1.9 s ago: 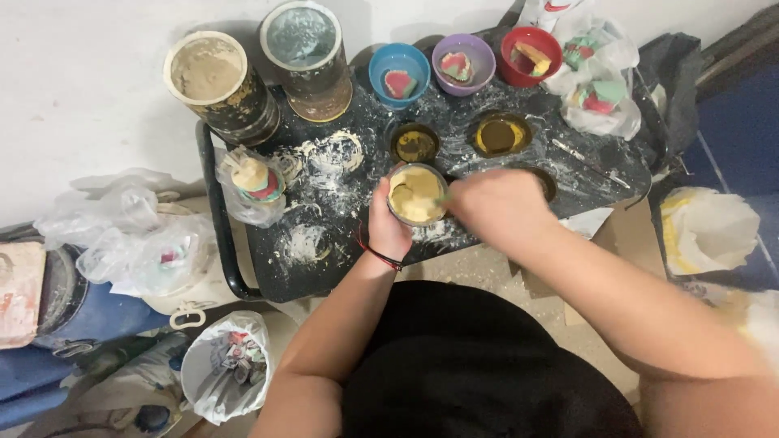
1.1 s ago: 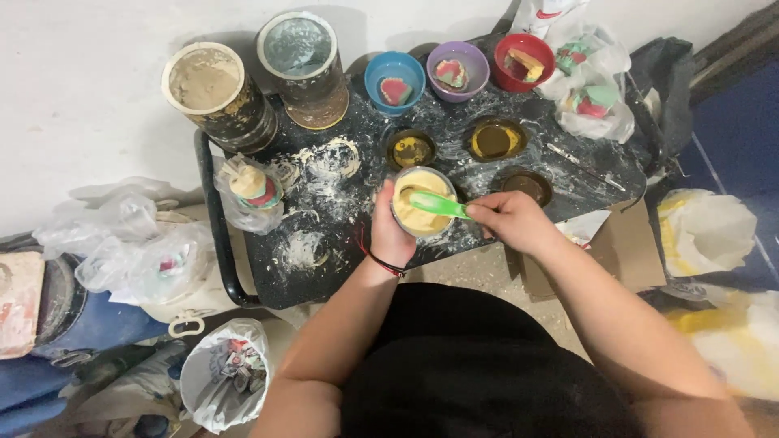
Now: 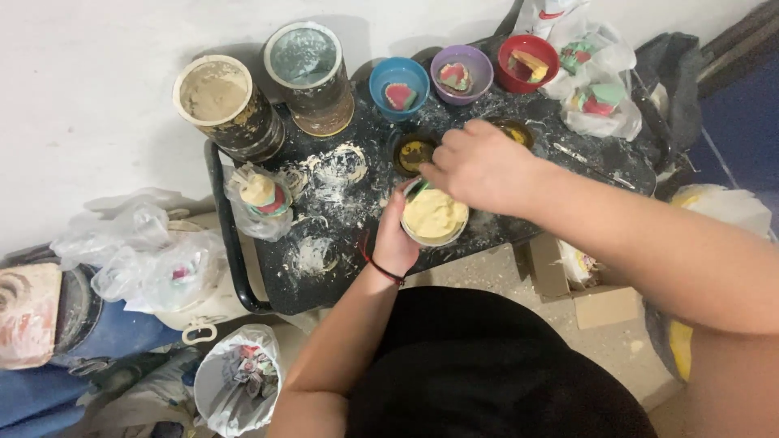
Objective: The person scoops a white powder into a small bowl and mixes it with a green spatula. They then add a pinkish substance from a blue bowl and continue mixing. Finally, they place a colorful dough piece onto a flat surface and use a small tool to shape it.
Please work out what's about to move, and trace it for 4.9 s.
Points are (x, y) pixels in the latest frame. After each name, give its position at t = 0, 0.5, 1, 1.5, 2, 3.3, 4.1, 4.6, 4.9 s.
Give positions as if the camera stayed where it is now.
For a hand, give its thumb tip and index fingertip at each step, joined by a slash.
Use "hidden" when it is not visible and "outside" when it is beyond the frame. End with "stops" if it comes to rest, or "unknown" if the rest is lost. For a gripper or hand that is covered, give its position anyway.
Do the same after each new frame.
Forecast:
small gray-blue mixing bowl: (435, 213) (423, 199) (408, 199) (410, 191) (387, 193) (415, 184) (398, 191) (433, 198) (435, 195)
green spatula: (417, 189) (428, 188) (437, 210) (446, 208) (463, 207) (442, 216) (469, 199) (449, 199) (450, 202)
left hand: (400, 194)/(419, 178) (390, 185)/(397, 168) (393, 188)/(385, 170) (373, 185)/(389, 172) (342, 185)/(362, 174) (381, 178)/(393, 158) (367, 178)/(379, 166) (412, 185)/(416, 166) (414, 181)/(417, 164)
right hand: (446, 176)/(435, 171) (453, 189)/(458, 197) (451, 221)/(453, 214) (454, 218)/(451, 222) (477, 215)/(476, 204) (451, 221)/(447, 217) (481, 211)/(477, 195) (469, 212)/(460, 204) (470, 206)/(463, 204)

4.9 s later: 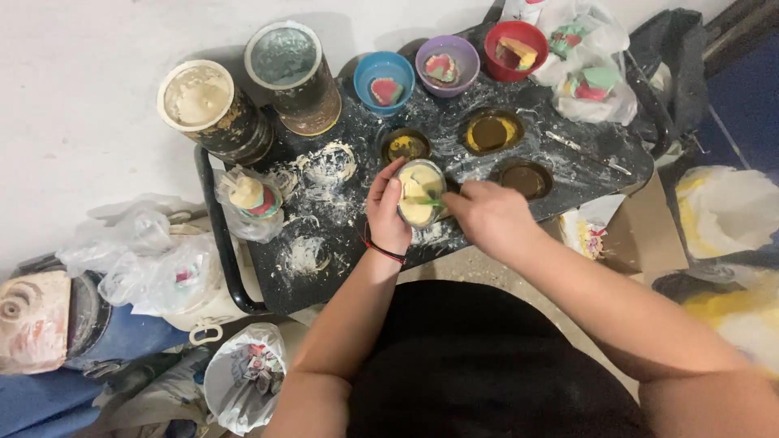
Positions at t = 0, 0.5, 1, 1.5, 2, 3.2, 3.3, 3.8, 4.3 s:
small gray-blue mixing bowl: (420, 192) (414, 192) (376, 190) (380, 195) (380, 194) (403, 197) (402, 199) (434, 199) (449, 178)
green spatula: (435, 200) (432, 224) (461, 199) (452, 203) (461, 194) (459, 207) (470, 204) (454, 184) (471, 142)
left hand: (397, 179)/(401, 162) (386, 182)/(392, 165) (336, 182)/(354, 167) (336, 190)/(356, 171) (333, 187)/(357, 169) (377, 178)/(387, 159) (376, 179)/(388, 160) (435, 197)/(426, 164) (446, 168)/(441, 140)
right hand: (455, 203)/(448, 200) (436, 234)/(431, 230) (468, 201)/(463, 192) (474, 206)/(453, 198) (484, 201)/(462, 192) (482, 216)/(475, 209) (492, 216)/(487, 207) (477, 192)/(471, 177) (510, 135)/(493, 127)

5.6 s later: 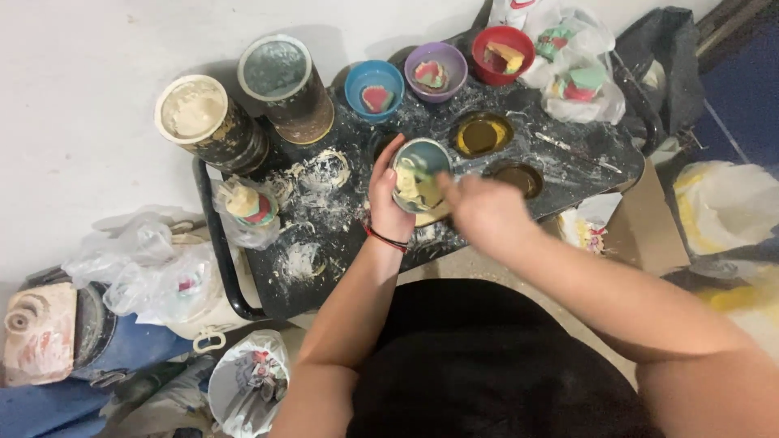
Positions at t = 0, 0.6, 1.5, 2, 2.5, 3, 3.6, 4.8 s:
small gray-blue mixing bowl: (421, 175) (420, 177) (418, 178) (419, 177) (409, 179) (363, 187) (388, 189) (381, 195)
green spatula: (426, 174) (419, 200) (430, 174) (444, 157) (414, 214) (443, 197) (458, 190) (440, 194)
left hand: (395, 170)/(401, 140) (392, 168)/(401, 142) (395, 170)/(398, 145) (404, 171)/(401, 145) (371, 189)/(393, 148) (329, 179)/(337, 164) (361, 173)/(372, 165) (351, 183)/(359, 174)
right hand: (456, 195)/(447, 185) (452, 224)/(449, 223) (463, 193)/(461, 183) (484, 168)/(473, 155) (430, 232)/(417, 225) (462, 206)/(452, 190) (483, 195)/(469, 187) (468, 202)/(451, 188)

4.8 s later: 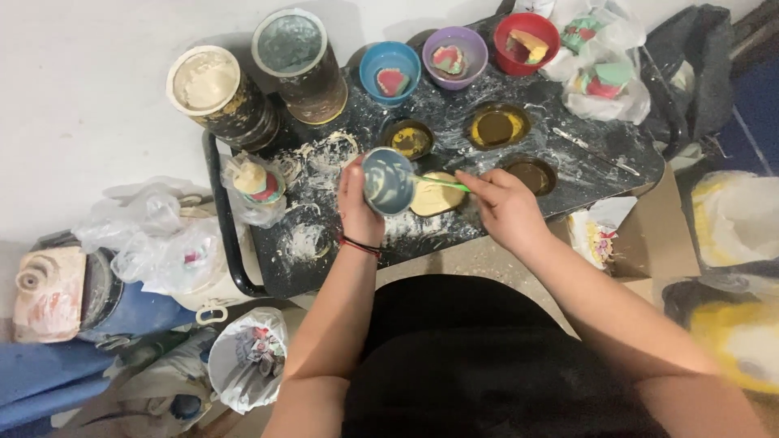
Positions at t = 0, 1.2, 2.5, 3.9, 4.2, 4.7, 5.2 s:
small gray-blue mixing bowl: (387, 181) (354, 180) (339, 188) (360, 173) stops
green spatula: (448, 184) (396, 195) (408, 204) (358, 164) stops
pink, green and yellow denture model: (527, 46) (527, 46) (527, 46) (516, 37) (514, 36) (547, 10) outside
left hand: (357, 166)/(366, 158) (351, 174)/(345, 149) (304, 172)/(322, 166) (368, 228)/(370, 221) (377, 240)/(380, 233) (394, 239)/(395, 231) (393, 243)/(394, 235)
right hand: (476, 194)/(459, 178) (409, 224)/(410, 202) (431, 214)/(421, 202) (519, 47)/(533, 48) (536, 38)/(538, 44) (547, 11)/outside (552, 12)/outside

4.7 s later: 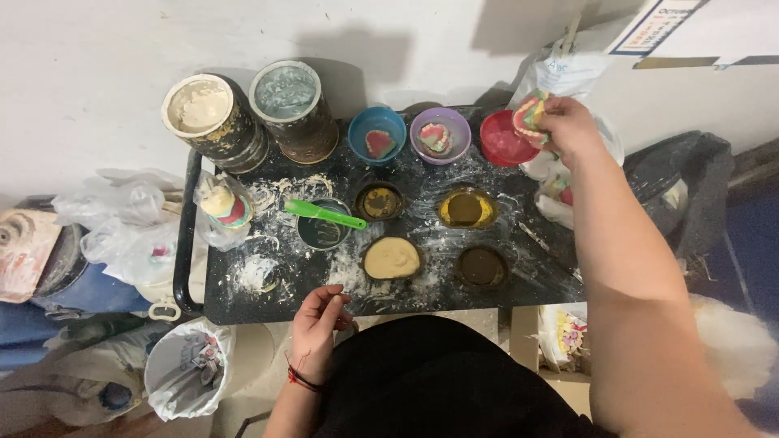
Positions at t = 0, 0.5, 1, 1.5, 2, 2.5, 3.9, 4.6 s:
oval metal dental flask: (392, 258) (392, 258) (392, 258) (392, 258) (392, 258) (392, 258) (386, 284) (376, 284)
pink, green and yellow denture model: (532, 119) (546, 104) (534, 109) (527, 120) (527, 116) (524, 111) (489, 368) (368, 279)
left hand: (336, 298)/(342, 290) (335, 301)/(340, 293) (334, 304)/(339, 296) (333, 307)/(336, 298) (329, 315)/(332, 306) (323, 324)/(326, 316) (380, 311)/(377, 247) (361, 320)/(353, 265)
right hand: (534, 119)/(542, 109) (539, 121)/(550, 87) (525, 110)/(541, 93) (532, 114)/(534, 93) (531, 99)/(535, 98) (525, 107)/(536, 85) (510, 372)/(514, 366) (384, 273)/(387, 265)

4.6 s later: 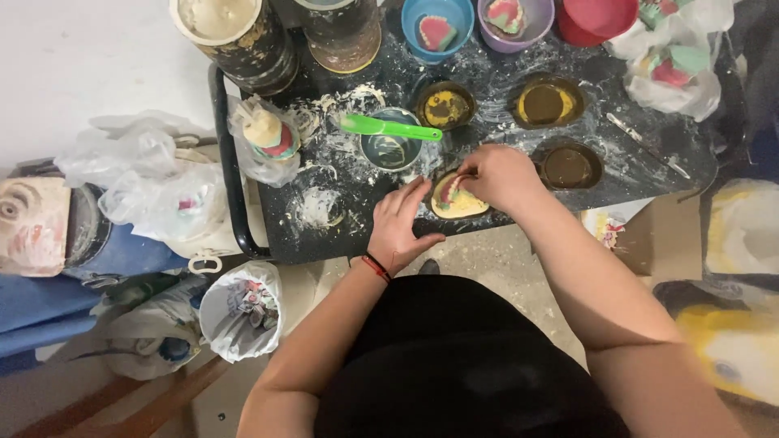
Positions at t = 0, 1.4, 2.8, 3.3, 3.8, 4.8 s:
oval metal dental flask: (460, 196) (464, 192) (479, 192) (471, 198) (459, 189) (462, 201)
pink, green and yellow denture model: (454, 190) (465, 191) (471, 192) (471, 192) (471, 192) (464, 202)
left hand: (447, 235)/(429, 179) (455, 231)/(449, 192) (486, 261)/(438, 161) (470, 238)/(447, 167) (424, 209)/(433, 159) (424, 218)/(448, 197)
right hand: (463, 184)/(463, 175) (491, 197)/(480, 183) (528, 199)/(539, 166) (512, 159)/(500, 137) (510, 169)/(498, 145) (470, 199)/(480, 177)

